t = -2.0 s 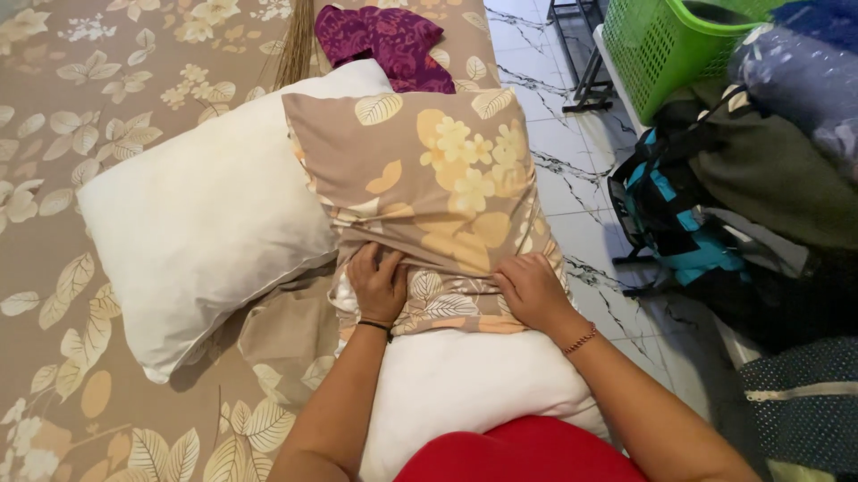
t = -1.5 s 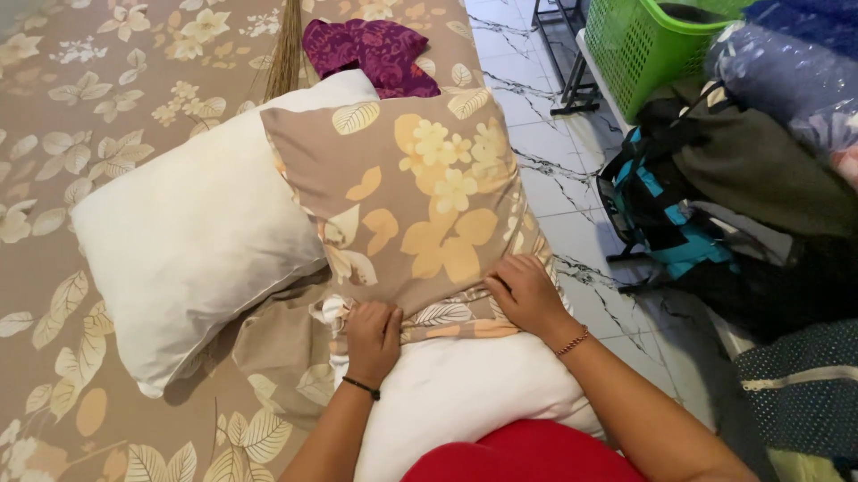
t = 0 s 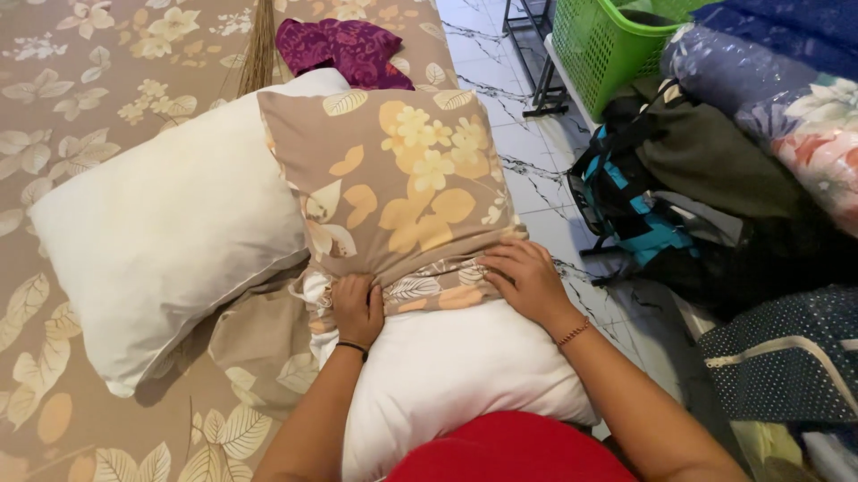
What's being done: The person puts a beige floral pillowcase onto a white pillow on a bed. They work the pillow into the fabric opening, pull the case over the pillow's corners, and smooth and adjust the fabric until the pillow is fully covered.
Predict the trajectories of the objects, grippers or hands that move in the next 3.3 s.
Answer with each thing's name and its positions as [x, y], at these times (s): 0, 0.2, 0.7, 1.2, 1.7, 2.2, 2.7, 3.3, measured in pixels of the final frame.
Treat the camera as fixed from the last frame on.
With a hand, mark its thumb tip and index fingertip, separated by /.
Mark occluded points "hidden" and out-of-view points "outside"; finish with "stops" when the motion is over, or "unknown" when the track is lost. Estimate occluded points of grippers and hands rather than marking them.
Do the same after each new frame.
beige floral pillowcase: [395, 201] [400, 201] [406, 209] [409, 208] [395, 227] [405, 218] [417, 133] [413, 199]
white pillow: [456, 361] [448, 367] [444, 383] [449, 386] [462, 399] [474, 381] [556, 352] [569, 390]
left hand: [378, 287]/[375, 281] [379, 286]/[374, 280] [379, 306]/[362, 289] [375, 318]/[375, 307] [411, 368]/[389, 365] [412, 362]/[389, 361] [443, 309]/[434, 282] [472, 364]/[480, 339]
right hand: [489, 277]/[485, 261] [491, 273]/[492, 270] [484, 317]/[494, 301] [494, 320]/[504, 301] [488, 337]/[489, 304] [551, 301]/[540, 291] [620, 306]/[613, 266] [511, 384]/[511, 340]

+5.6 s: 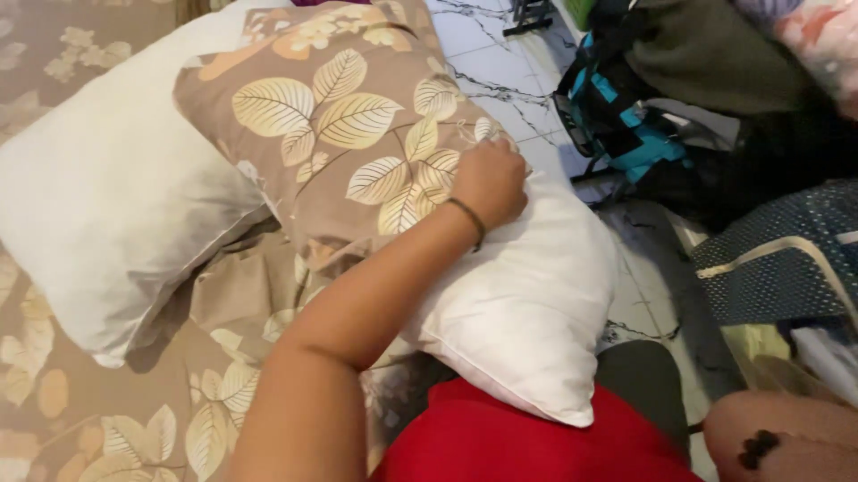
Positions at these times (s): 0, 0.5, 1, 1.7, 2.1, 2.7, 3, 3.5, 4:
beige floral pillowcase: [342, 134] [364, 155] [467, 138] [459, 112] [360, 140] [353, 162] [351, 158] [349, 163] [343, 153]
white pillow: [520, 295] [525, 315] [564, 296] [500, 307] [461, 349] [476, 294] [460, 281] [458, 292] [458, 298]
left hand: [519, 195]/[511, 174] [557, 234]/[554, 237] [504, 243]/[514, 227] [447, 177]/[460, 183] [386, 322]/[405, 309] [424, 236]/[418, 204] [425, 236]/[423, 206] stops

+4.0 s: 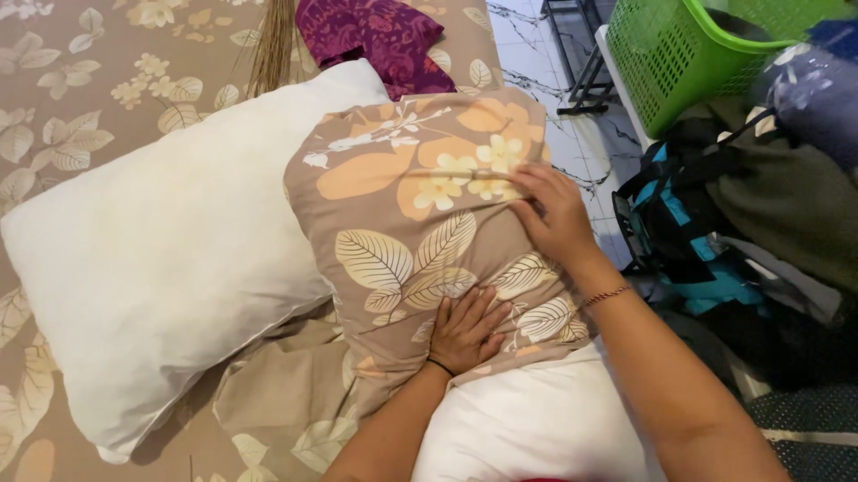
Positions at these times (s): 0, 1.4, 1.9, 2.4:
beige floral pillowcase: [432, 238] [450, 257] [454, 259] [443, 258]
white pillow: [530, 418] [504, 431] [511, 428] [504, 432]
left hand: [501, 332]/[506, 303] [346, 170]/[338, 156] [349, 252]/[345, 247] [368, 228]/[355, 204]
right hand: [517, 200]/[518, 176] [472, 292]/[472, 248] stops

